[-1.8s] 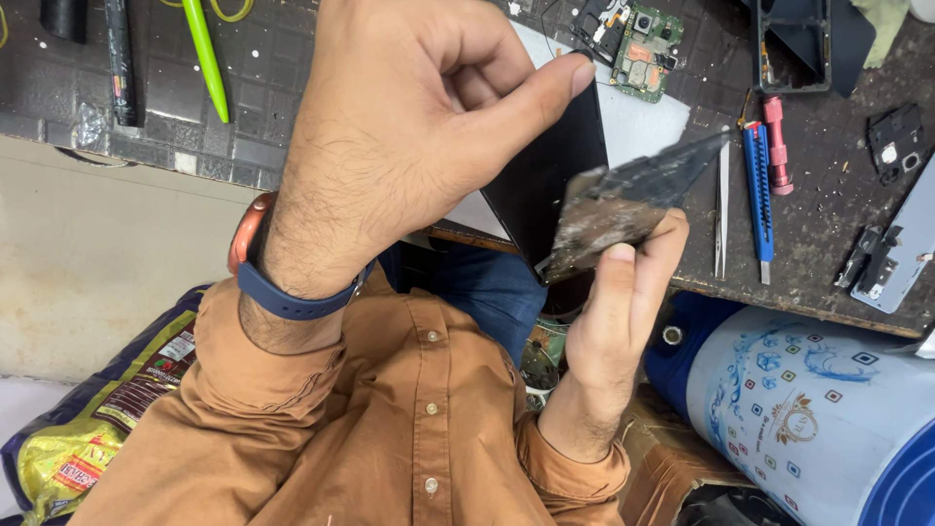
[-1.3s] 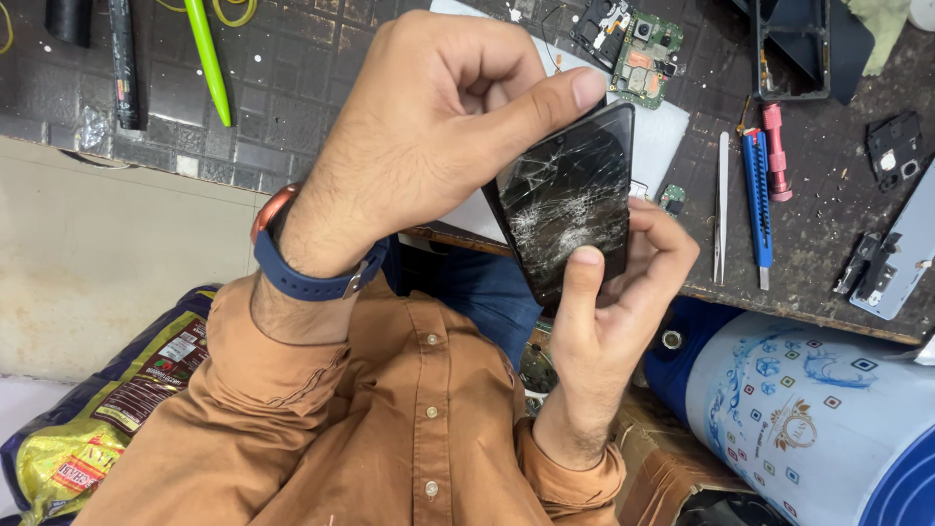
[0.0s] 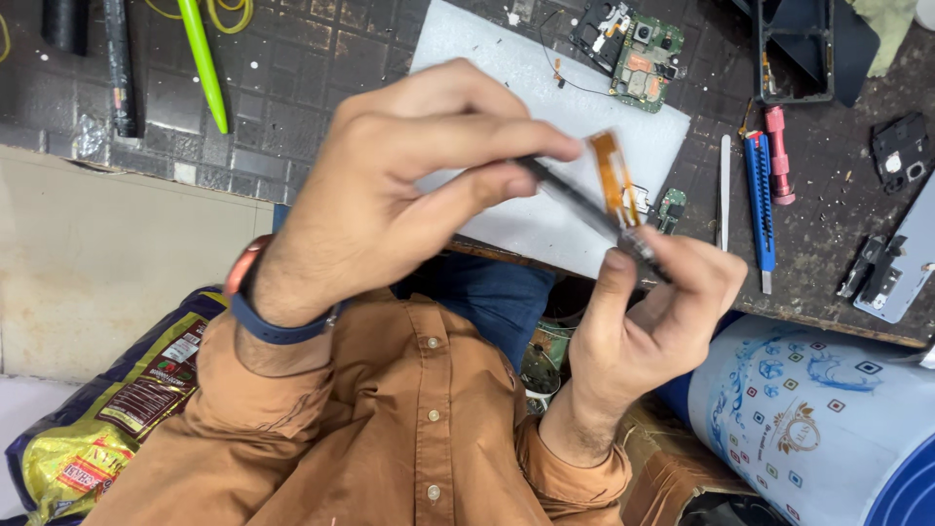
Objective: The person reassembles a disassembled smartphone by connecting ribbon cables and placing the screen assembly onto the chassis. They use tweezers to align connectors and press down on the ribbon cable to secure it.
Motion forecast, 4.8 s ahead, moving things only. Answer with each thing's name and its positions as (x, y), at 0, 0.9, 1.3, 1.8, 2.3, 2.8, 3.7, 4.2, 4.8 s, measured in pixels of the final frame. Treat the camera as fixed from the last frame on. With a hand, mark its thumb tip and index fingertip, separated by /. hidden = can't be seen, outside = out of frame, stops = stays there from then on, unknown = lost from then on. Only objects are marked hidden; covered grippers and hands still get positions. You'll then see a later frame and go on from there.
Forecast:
black smartphone chassis: (592, 215) (527, 181) (550, 200) (559, 213) stops
orange ribbon cable: (614, 178) (561, 180) (564, 186) (576, 187) (649, 144) (588, 202) (579, 193) (578, 193) (557, 183)
left hand: (525, 192)/(553, 150) (465, 187)/(488, 151) (553, 201)/(553, 129) (555, 201)/(552, 171) (611, 176)/(602, 148) (548, 204)/(561, 196) (538, 187)/(542, 187) (536, 194)/(542, 188) (573, 213)/(574, 187)
right hand: (614, 243)/(642, 239) (539, 246)/(544, 232) (615, 219)/(629, 205) (669, 231)/(693, 220) (601, 217)/(653, 196) (611, 218)/(635, 202) (607, 225)/(607, 198) stops

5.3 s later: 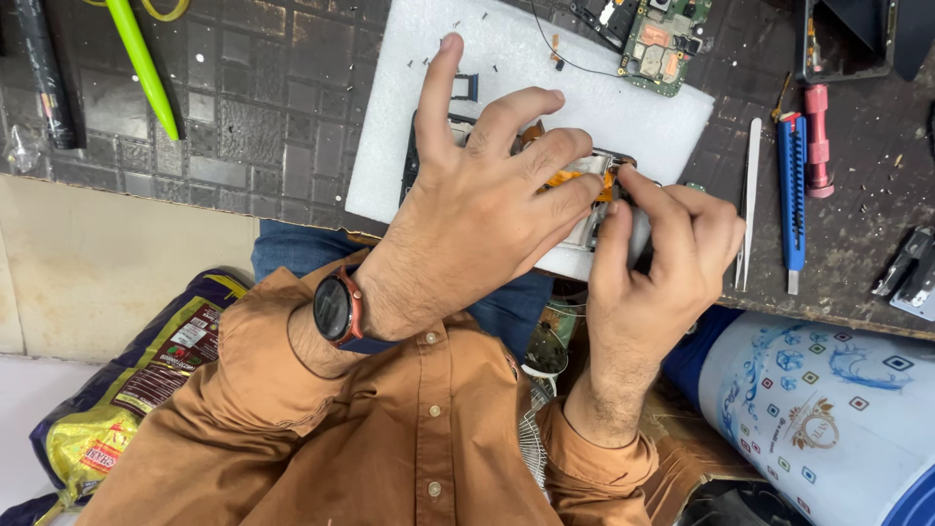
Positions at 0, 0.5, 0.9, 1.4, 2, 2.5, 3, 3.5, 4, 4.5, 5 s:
black smartphone chassis: (529, 164) (525, 169) (572, 217) stops
orange ribbon cable: (573, 178) (569, 181) (567, 178) (563, 176) (563, 178) (565, 180) (596, 181) (625, 165) (612, 176) stops
left hand: (576, 204)/(569, 193) (567, 196)/(570, 197) (562, 197)/(572, 193) (558, 197)/(569, 190) (561, 206)/(570, 199) (561, 215)/(565, 195) (569, 199)/(571, 186) (594, 173)/(593, 162) (594, 206)/(606, 158) (587, 183)/(586, 175) (576, 176)/(580, 179)
right hand: (616, 200)/(625, 178) (619, 212)/(635, 177) (617, 212)/(621, 184) (616, 207)/(624, 172) (631, 223)/(620, 179) (649, 222)/(645, 177) (652, 206)/(690, 187) (614, 193)/(637, 181) (633, 185)/(641, 179) (612, 182)/(632, 180) (611, 193)/(629, 182)

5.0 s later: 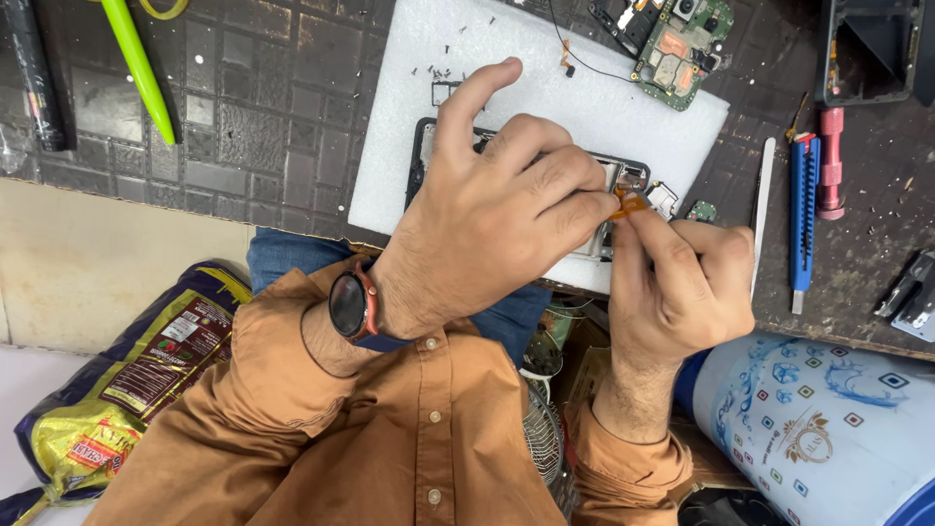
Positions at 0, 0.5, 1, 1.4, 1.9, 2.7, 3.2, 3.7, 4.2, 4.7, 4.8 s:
small silver speaker module: (660, 199) (655, 195) (641, 203) (640, 202) (636, 203) (635, 194) (640, 197) (645, 199) (650, 202) stops
left hand: (589, 199)/(592, 201) (592, 197)/(595, 195) (589, 196)/(597, 197) (585, 194)/(597, 196) (584, 195)/(595, 197) (580, 200)/(590, 202) (584, 194)/(599, 197) (582, 196)/(596, 196) (578, 203)/(593, 206) (565, 203)/(592, 202) (567, 209)/(589, 204)
right hand: (622, 211)/(642, 203) (662, 207)/(673, 195) (647, 208)/(649, 184) (647, 212)/(642, 182) (646, 211)/(636, 183) (651, 205)/(648, 191) (642, 204)/(638, 187) (664, 212)/(636, 182) (666, 204)/(666, 187) (658, 208)/(661, 200) (657, 208)/(660, 203)

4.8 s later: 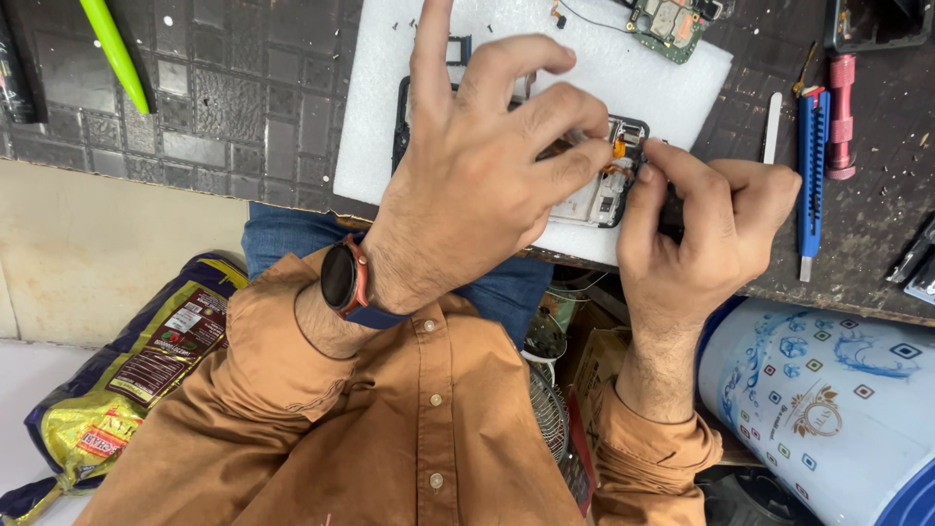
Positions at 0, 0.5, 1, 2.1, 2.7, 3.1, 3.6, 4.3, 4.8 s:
black smartphone chassis: (581, 200) (560, 136) (558, 126) (579, 200) stops
right hand: (658, 165)/(660, 157) (650, 166)/(658, 160) (655, 167)/(657, 161) (660, 171)/(658, 145) (652, 177)/(635, 147) (658, 184)/(632, 156) (660, 176)/(637, 154) (672, 189)/(634, 147) (669, 192)/(628, 154)

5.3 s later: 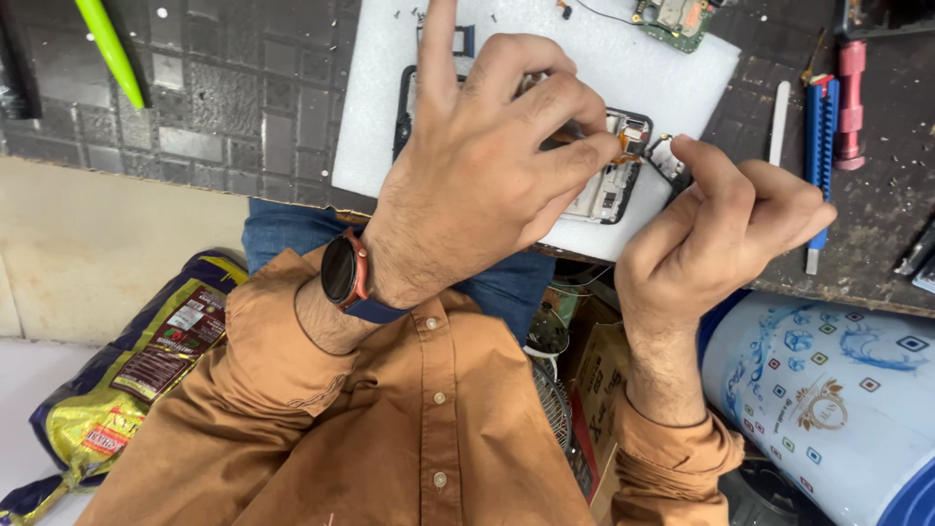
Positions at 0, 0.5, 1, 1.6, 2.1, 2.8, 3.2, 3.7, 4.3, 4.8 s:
orange ribbon cable: (621, 148) (621, 143) (619, 144) (625, 152) (624, 148) (625, 152) (621, 166) (619, 168) (624, 154) (623, 151)
left hand: (581, 155)/(583, 157) (574, 160)/(594, 145) (579, 158)/(597, 146) (576, 175)/(582, 170) (595, 159)/(601, 150) (581, 151)/(603, 147) (588, 152)/(602, 150) (587, 169)/(591, 168) (575, 176)/(583, 168) (573, 180)/(569, 171)
right hand: (701, 189)/(669, 146) (685, 193)/(643, 146) (688, 197)/(647, 142) (685, 190)/(658, 163) (658, 184)/(656, 165) (652, 188)/(646, 168) (656, 195)/(642, 142) (660, 191)/(636, 155) (672, 203)/(651, 155) (694, 205)/(671, 173)

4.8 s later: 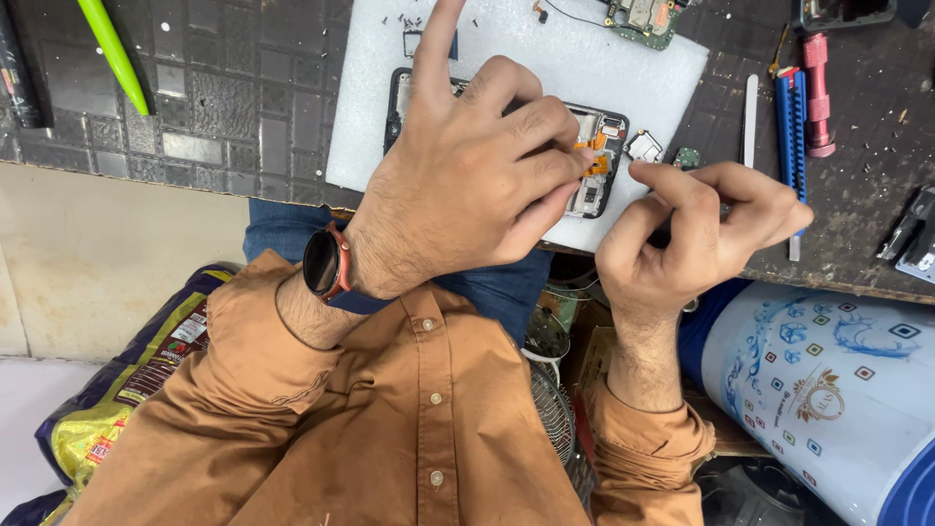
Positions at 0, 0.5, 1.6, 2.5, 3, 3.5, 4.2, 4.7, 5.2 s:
orange ribbon cable: (595, 150) (596, 150) (563, 142) (556, 145) (581, 151) stops
small green circuit board: (685, 161) (685, 161) (685, 161) (697, 209) (654, 178) (656, 177) (651, 167) (658, 174) (670, 180)
left hand: (550, 179)/(546, 171) (552, 186)/(560, 162) (547, 177)/(551, 163) (559, 178)/(557, 156) (568, 176)/(545, 164) stops
right hand: (667, 200)/(642, 171) (663, 199)/(634, 160) (720, 245)/(732, 241) (680, 216)/(697, 216) (673, 188)/(676, 154) (662, 184)/(720, 159) (678, 174)/(689, 164) (688, 186)/(697, 188) (690, 186)/(729, 189)

